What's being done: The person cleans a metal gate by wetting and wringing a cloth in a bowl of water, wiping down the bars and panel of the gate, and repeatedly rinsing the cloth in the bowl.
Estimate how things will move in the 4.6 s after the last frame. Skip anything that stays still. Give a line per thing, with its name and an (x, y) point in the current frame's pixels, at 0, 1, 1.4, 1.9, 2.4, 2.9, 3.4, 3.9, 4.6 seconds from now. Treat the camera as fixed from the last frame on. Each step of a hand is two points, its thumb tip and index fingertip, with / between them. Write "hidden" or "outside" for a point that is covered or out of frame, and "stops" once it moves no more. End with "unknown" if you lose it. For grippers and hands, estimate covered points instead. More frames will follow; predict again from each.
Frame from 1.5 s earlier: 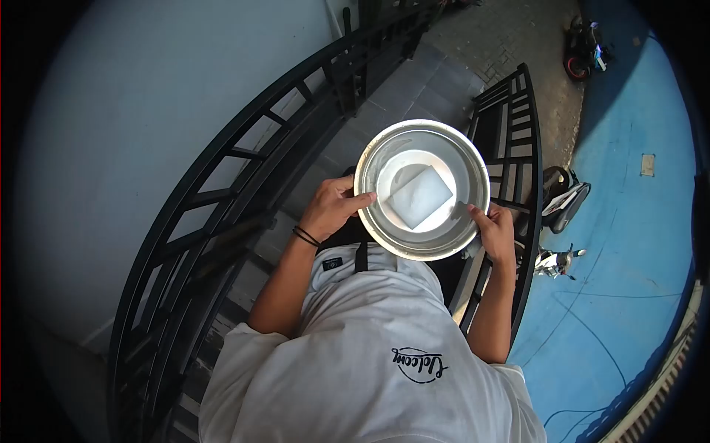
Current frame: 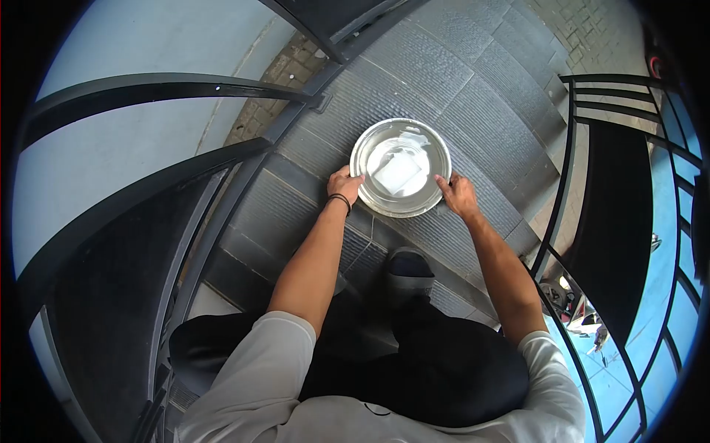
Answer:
gray cleaning cloth: (397, 173) (394, 171) (412, 188) (403, 187) (407, 197) outside hidden hidden hidden
left hand: (361, 172)/(362, 163) (340, 183)/(313, 162) (352, 234)/(320, 212) (336, 239)/(307, 214) (273, 292)/(237, 260) outside unknown
right hand: (435, 174)/(444, 176) (404, 160)/(412, 153) (407, 160)/(413, 161) (393, 164)/(392, 179) (389, 177)/(395, 186) outside unknown

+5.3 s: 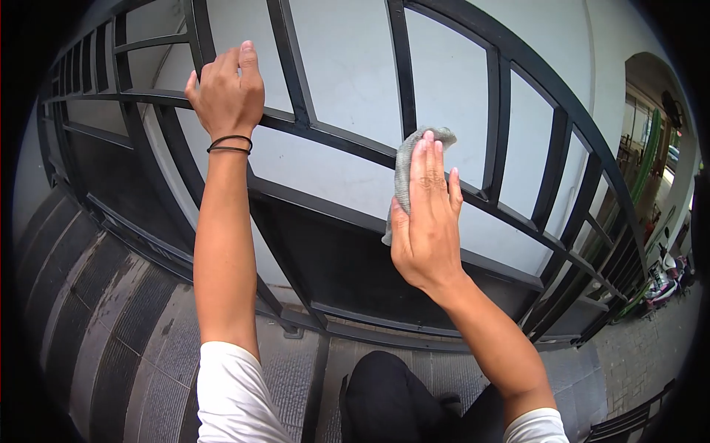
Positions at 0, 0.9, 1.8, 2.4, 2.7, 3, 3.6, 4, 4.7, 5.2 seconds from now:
gray cleaning cloth: (415, 164) (372, 149) (379, 11) (389, 137) (357, 169) (273, 103) (262, 20) outside (368, 151) (562, 337)
left hand: (252, 49)/(246, 45) (253, 76)/(241, 64) (251, 82)/(241, 70) (249, 85)/(242, 73) (253, 86)/(246, 75) (254, 87)/(246, 79) (255, 89)/(248, 83) (254, 90)/(247, 84) (253, 89)/(248, 83) (247, 83)/(240, 76)
right hand: (406, 195)/(418, 145) (371, 185)/(374, 140) (384, 66)/(373, 28) (389, 125)/(400, 113) (359, 148)/(368, 137) (283, 66)/(309, 64) (254, 11)/(286, 7) outside (389, 175)/(379, 147) (582, 313)/(575, 316)

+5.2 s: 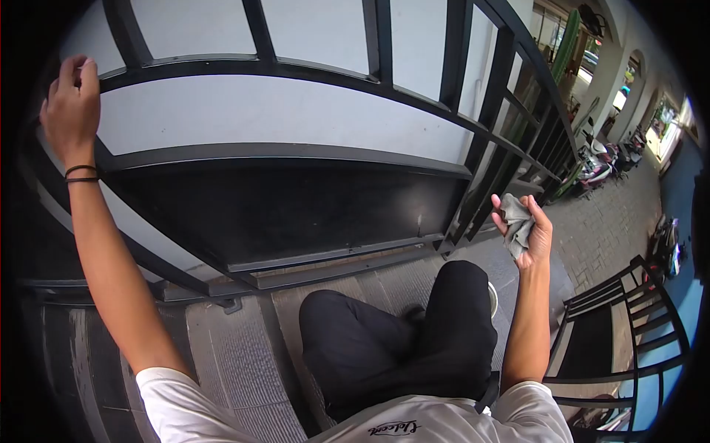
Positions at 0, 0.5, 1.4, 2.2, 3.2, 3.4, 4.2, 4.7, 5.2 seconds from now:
gray cleaning cloth: (515, 223) (562, 257) (509, 271) (475, 301) (478, 291) (482, 288) (492, 297) (486, 294) (482, 294)
left hand: (86, 62)/(81, 60) (89, 56)/(80, 62) (386, 227)/(391, 204) (412, 259)/(421, 242) (410, 261)/(417, 239) (411, 263)/(419, 242) (484, 300)/(486, 297) (492, 290)/(486, 290) (477, 295)/(483, 276)
right hand: (530, 193)/(522, 197) (581, 230)/(562, 242) (520, 247)/(515, 263) (473, 303)/(481, 293) (480, 287)/(481, 299) (484, 285)/(485, 293) (498, 296)/(501, 293) (488, 302)/(489, 294) (479, 298)/(481, 295)

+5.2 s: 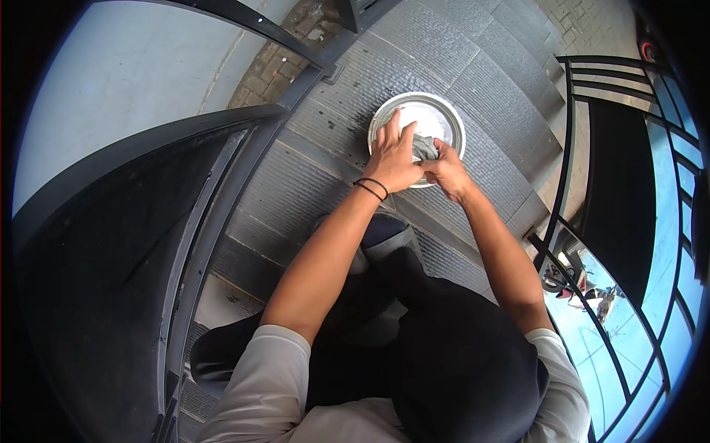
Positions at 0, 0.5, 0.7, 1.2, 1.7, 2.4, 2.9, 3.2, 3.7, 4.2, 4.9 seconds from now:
gray cleaning cloth: (424, 150) (423, 158) (425, 158) (425, 160) (431, 168) outside outside hidden hidden hidden hidden
left hand: (412, 158)/(409, 113) (412, 150)/(409, 146) (415, 150)/(411, 150) (416, 152)/(413, 152) (409, 199)/(385, 153) outside unknown
right hand: (419, 164)/(425, 138) (418, 162)/(426, 157) (422, 160)/(429, 162) (423, 161)/(430, 163) (443, 159)/(437, 163) outside outside unknown

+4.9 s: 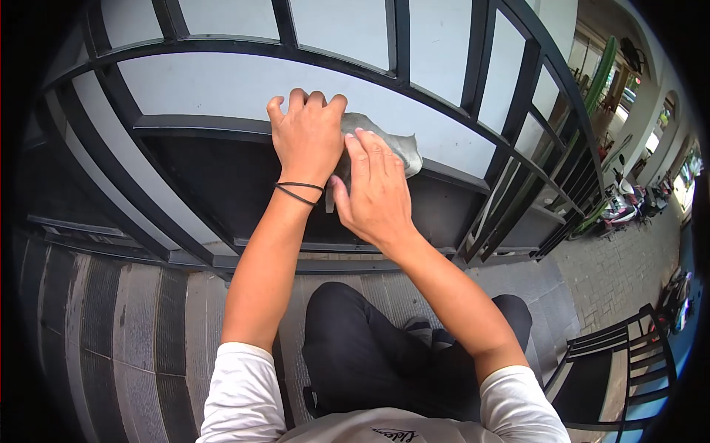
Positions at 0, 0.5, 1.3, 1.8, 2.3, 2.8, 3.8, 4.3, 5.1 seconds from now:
gray cleaning cloth: (379, 148) (464, 184) (470, 180) (473, 179) (471, 199) (470, 185) (382, 164) (198, 134) (180, 159)
left hand: (329, 113)/(335, 107) (292, 103)/(263, 92) (299, 103)/(258, 109) (298, 104)/(259, 110) (299, 103)/(259, 110) (299, 104)/(259, 110) (214, 130)/(205, 110) (129, 306)/(117, 277) (152, 285)/(137, 268)
right hand: (338, 179)/(352, 136) (440, 169)/(451, 158) (459, 175)/(474, 168) (463, 181)/(481, 176) (472, 185)/(483, 179) (468, 173)/(479, 173) (340, 192)/(367, 135) (154, 169)/(160, 112) (180, 109)/(176, 118)

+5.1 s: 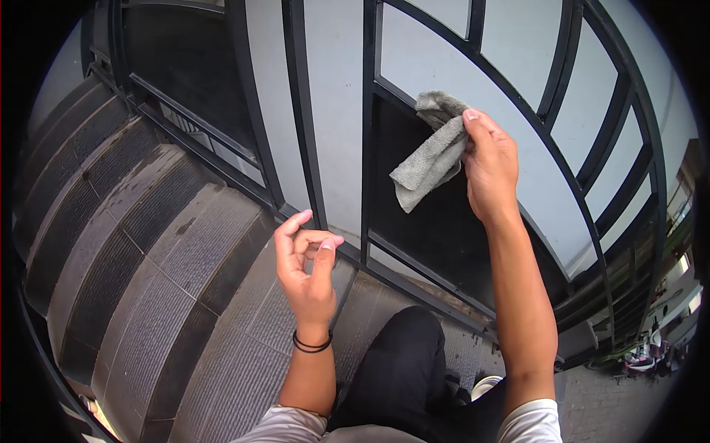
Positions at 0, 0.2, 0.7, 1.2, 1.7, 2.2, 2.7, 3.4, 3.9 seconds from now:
gray cleaning cloth: (433, 150) (485, 210) (555, 291) (526, 379) (481, 399) (482, 396) (486, 398) (504, 400) (498, 399)
left hand: (323, 238)/(309, 210) (423, 224)/(407, 186) (536, 271)/(540, 279) (535, 359)/(523, 365) (490, 389)/(484, 384) (496, 381)/(490, 375) (494, 381)/(488, 375) (499, 397)/(506, 397) (490, 392)/(492, 390)
right hand: (466, 113)/(447, 113) (522, 162)/(491, 157) (589, 286)/(585, 286) (542, 382)/(539, 382) (482, 402)/(481, 402) (483, 402)/(484, 400) (490, 398)/(491, 400) (502, 402)/(509, 406) (501, 409)/(504, 411)

